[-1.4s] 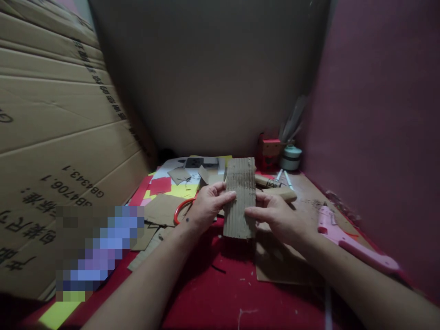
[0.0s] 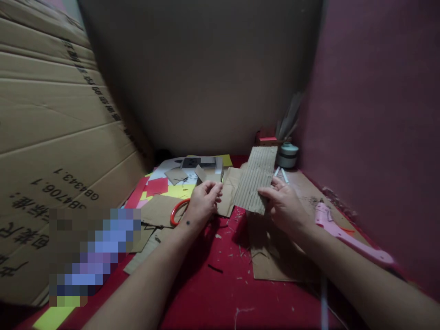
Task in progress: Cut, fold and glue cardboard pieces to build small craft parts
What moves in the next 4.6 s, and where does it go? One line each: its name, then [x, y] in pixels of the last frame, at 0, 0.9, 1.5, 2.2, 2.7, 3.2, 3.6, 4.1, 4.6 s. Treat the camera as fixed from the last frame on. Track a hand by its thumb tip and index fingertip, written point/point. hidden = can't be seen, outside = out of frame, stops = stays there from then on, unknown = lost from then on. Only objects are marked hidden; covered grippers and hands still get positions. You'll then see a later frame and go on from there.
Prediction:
corrugated cardboard strip: [256, 180] [256, 192] [265, 198] [268, 203] [270, 206] [266, 209] [261, 210] [264, 212] [263, 202]
brown cardboard piece with partly peeled edge: [205, 174] [209, 173] [250, 178] [266, 180] [266, 183] [262, 185] [253, 183] [249, 181] [248, 181]
left hand: [226, 186]/[224, 192] [199, 173]/[203, 174] [256, 212]/[264, 209] [268, 226]/[277, 205] [271, 226]/[275, 203] [270, 233]/[276, 212] [265, 233]/[261, 197] [263, 234]/[255, 181] [263, 225]/[261, 188]
right hand: [258, 192]/[256, 178] [254, 196]/[243, 188] [256, 181]/[257, 193] unknown

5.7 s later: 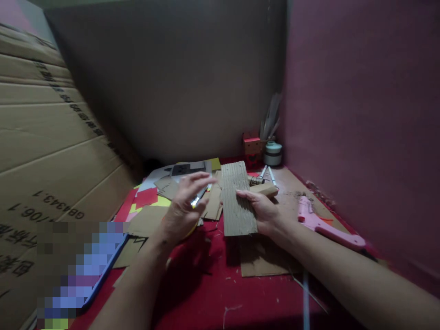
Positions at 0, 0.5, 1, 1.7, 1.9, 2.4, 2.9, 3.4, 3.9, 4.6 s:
corrugated cardboard strip: [238, 199] [237, 195] [220, 188] [224, 186] [224, 187] [222, 187] [223, 182] stops
left hand: [205, 197]/[215, 180] [230, 212]/[240, 207] [221, 206]/[225, 194] [216, 203]/[221, 198] [216, 204]/[221, 197] [216, 205]/[221, 197] [219, 196]/[221, 194] [225, 196]/[227, 193] [224, 194]/[225, 195] [222, 194]/[226, 199]
right hand: [235, 192]/[224, 194] [235, 192]/[225, 185] [237, 204]/[229, 181] [230, 205]/[231, 195] [230, 204]/[230, 195] [233, 203]/[231, 195] [230, 197]/[232, 196] [233, 192]/[240, 196] [232, 190]/[231, 193] [230, 193]/[236, 200]

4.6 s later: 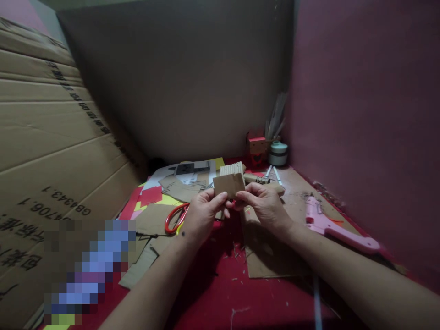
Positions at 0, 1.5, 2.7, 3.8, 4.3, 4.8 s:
corrugated cardboard strip: [230, 182] [229, 174] stops
left hand: [228, 193]/[232, 197] [230, 193]/[218, 196] [231, 191]/[216, 171] [234, 193]/[227, 197] [232, 193]/[218, 185] [231, 193]/[219, 186]
right hand: [236, 192]/[242, 198] [235, 193]/[249, 195] [237, 192]/[244, 163] [237, 191]/[240, 196] [235, 192]/[246, 197] [236, 192]/[250, 185]

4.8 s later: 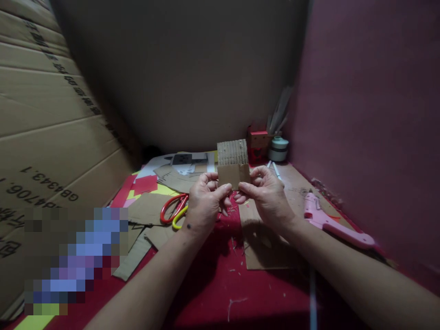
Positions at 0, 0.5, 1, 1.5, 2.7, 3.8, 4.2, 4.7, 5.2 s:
corrugated cardboard strip: [233, 165] [240, 165] [230, 165] [237, 180] [232, 187] [234, 188] [234, 188] [242, 194] [240, 194]
left hand: [233, 185]/[220, 177] [240, 188]/[233, 184] [237, 189]/[232, 195] [237, 188]/[239, 182] [233, 191]/[235, 180] [232, 192]/[235, 178] [233, 191]/[236, 178] [232, 196]/[242, 185] [236, 194]/[237, 186]
right hand: [238, 183]/[252, 177] [235, 190]/[240, 194] [238, 186]/[240, 197] [240, 186]/[236, 184] [241, 191]/[233, 188] [244, 190]/[236, 186] [245, 191]/[236, 183] [249, 189]/[248, 187] [247, 184]/[241, 182]

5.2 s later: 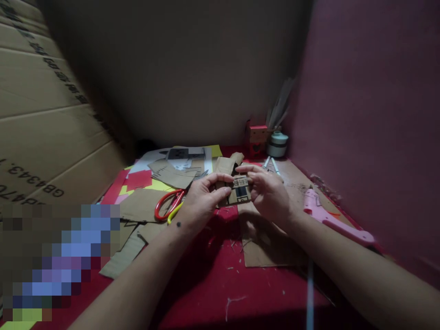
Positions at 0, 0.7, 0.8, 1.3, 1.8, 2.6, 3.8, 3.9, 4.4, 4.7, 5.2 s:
corrugated cardboard strip: [239, 190] [238, 191] [237, 190] [239, 187] [247, 207] [240, 212] [237, 201] [236, 200] [234, 197] stops
left hand: [235, 190]/[235, 182] [235, 189]/[240, 178] [236, 190]/[238, 173] [229, 189]/[239, 169] [234, 195]/[244, 191] [239, 194]/[245, 199] [236, 192]/[233, 197] [236, 194]/[233, 198] [233, 193]/[230, 199] [233, 192]/[233, 196] [232, 190]/[229, 200]
right hand: [246, 180]/[240, 177] [239, 181]/[237, 178] [239, 181]/[237, 176] [245, 176]/[240, 173] [240, 187]/[237, 189] [233, 198]/[228, 192] [229, 208]/[223, 211] [229, 209]/[222, 209] [229, 214]/[224, 215] [228, 215]/[222, 211] [229, 212]/[222, 209]

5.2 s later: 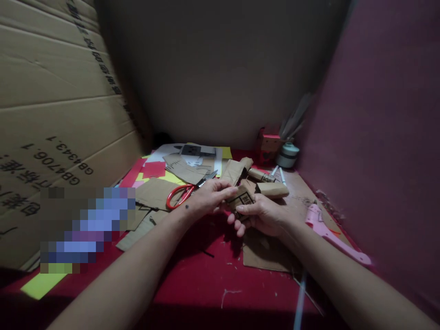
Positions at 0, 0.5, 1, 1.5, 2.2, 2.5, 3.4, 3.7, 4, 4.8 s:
corrugated cardboard strip: [241, 199] [234, 190] [236, 193] [231, 184] [231, 184] [230, 182] [233, 182] [235, 187] [241, 187] [248, 180]
left hand: [241, 193]/[236, 201] [232, 184]/[223, 191] [238, 192]/[233, 197] [230, 181]/[227, 186] [231, 183]/[226, 188] [230, 181]/[225, 186] [231, 183]/[229, 188] [235, 185]/[233, 191] [237, 187]/[238, 197] [236, 198]/[239, 193]
right hand: [235, 212]/[228, 208] [242, 188]/[236, 196] [241, 193]/[236, 196] [251, 183]/[252, 183] [250, 183]/[257, 192] [251, 185]/[256, 188] [246, 191]/[245, 174] [246, 193]/[243, 172] [249, 183]/[245, 177] [257, 176]/[252, 179]

